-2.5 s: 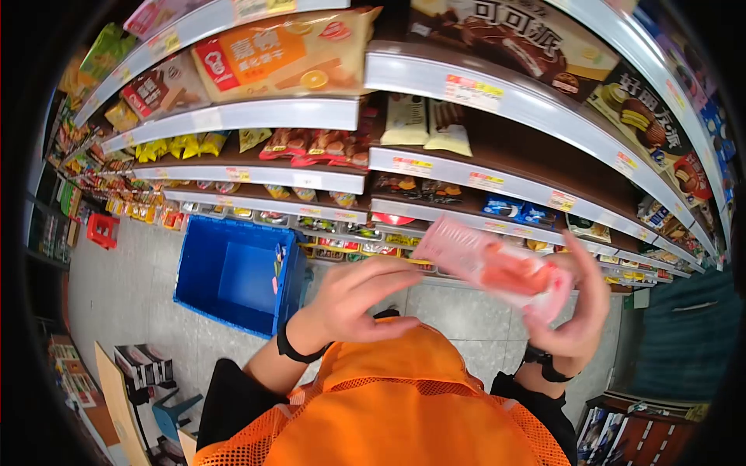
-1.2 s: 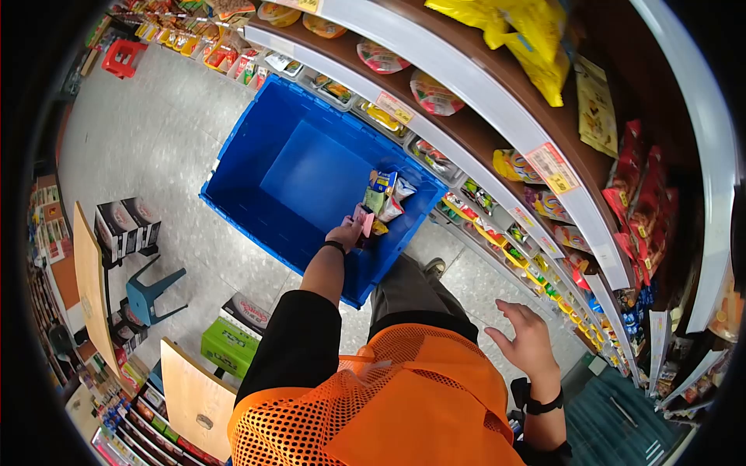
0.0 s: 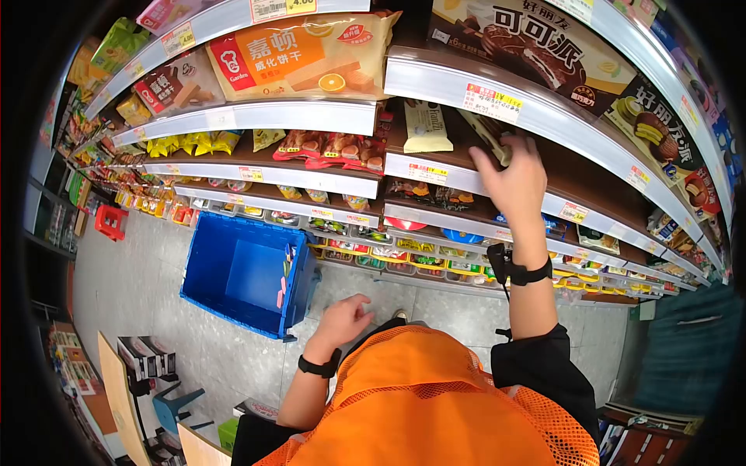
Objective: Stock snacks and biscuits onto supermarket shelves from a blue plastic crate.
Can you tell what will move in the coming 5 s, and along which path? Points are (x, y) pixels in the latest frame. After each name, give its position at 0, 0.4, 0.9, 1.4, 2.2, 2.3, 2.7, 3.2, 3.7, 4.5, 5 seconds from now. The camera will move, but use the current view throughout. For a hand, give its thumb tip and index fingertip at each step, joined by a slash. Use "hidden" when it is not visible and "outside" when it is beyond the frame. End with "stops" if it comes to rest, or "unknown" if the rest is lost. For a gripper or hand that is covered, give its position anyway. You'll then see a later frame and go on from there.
cream chocolate biscuit packet: (487, 134) (522, 147) (365, 282) (274, 266) (282, 256) stops
cream chocolate biscuit packet: (425, 126) (425, 126) (425, 126) (425, 126) (425, 126) (425, 126) (425, 126) (425, 126) (453, 130) (299, 252) (248, 264)
left hand: (373, 314)/(370, 302) (366, 312)/(363, 299) (321, 285)/(319, 264) (263, 271)/(258, 254) (281, 260)/(279, 250) (280, 264)/(280, 257) (298, 269)/(299, 263) (364, 300)/(363, 287) (343, 308)/(340, 296) (281, 263)/(274, 233) (247, 269)/(241, 253)
right hand: (477, 149)/(503, 137) (526, 169)/(547, 151) (397, 301)/(401, 273) (264, 274)/(257, 251) (334, 271)/(334, 260) (334, 266)/(335, 255) (379, 218)/(374, 214) (396, 168)/(421, 134) (447, 140)/(466, 118) (311, 268)/(304, 229) (256, 271)/(246, 241)

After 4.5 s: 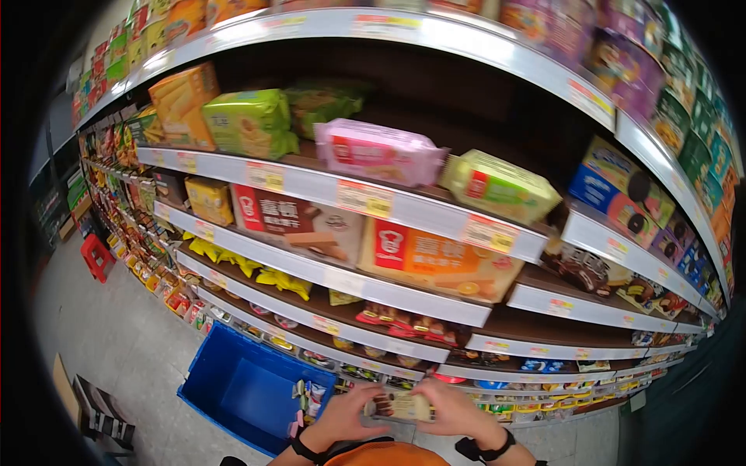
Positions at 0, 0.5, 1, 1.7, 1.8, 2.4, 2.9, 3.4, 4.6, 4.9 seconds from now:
cream chocolate biscuit packet: (401, 407) (290, 400) stops
left hand: (383, 415)/(377, 390) (288, 403)/(281, 386) (286, 404)/(286, 393) (297, 400)/(298, 400) (310, 404)/(310, 402) (456, 403)/(458, 398) (515, 414)/(518, 410) (478, 422)/(479, 416) (368, 448)/(371, 442) (400, 458)/(401, 453)
right hand: (419, 419)/(416, 390) (320, 413)/(309, 384) (358, 427)/(354, 407) (362, 418)/(362, 404) (367, 413)/(368, 399) (487, 413)/(491, 401) (556, 404)/(560, 395) (540, 382)/(548, 386) (442, 417)/(449, 424) (456, 457)/(462, 463)

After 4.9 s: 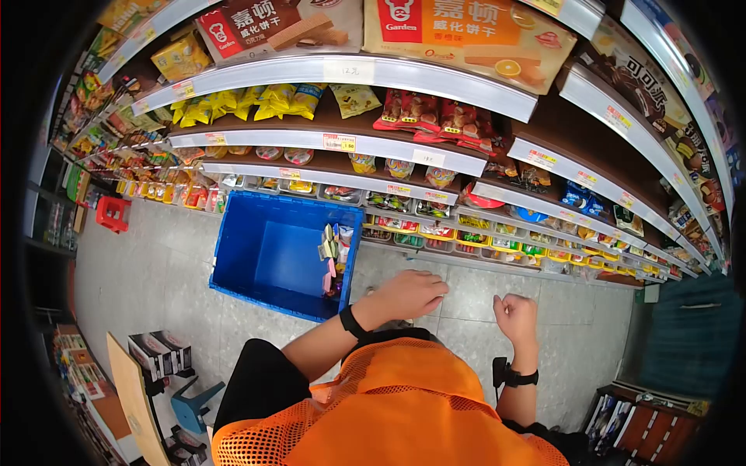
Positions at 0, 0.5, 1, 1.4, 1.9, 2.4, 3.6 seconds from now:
pink jelly cup: (439, 177) (439, 177) (439, 177) (439, 177) (439, 177) (436, 185) (295, 280)
left hand: (438, 299)/(439, 293) (405, 355)/(383, 362) (271, 363)/(263, 371) (251, 345)/(243, 351) (270, 325)/(262, 328) (287, 309)/(280, 312) (239, 295)/(241, 286)
right hand: (498, 300)/(504, 309) (436, 320)/(444, 324) (338, 314)/(339, 311) (380, 252)/(397, 236) (444, 164)/(464, 158) (438, 175)/(447, 176) (296, 278)/(299, 279)

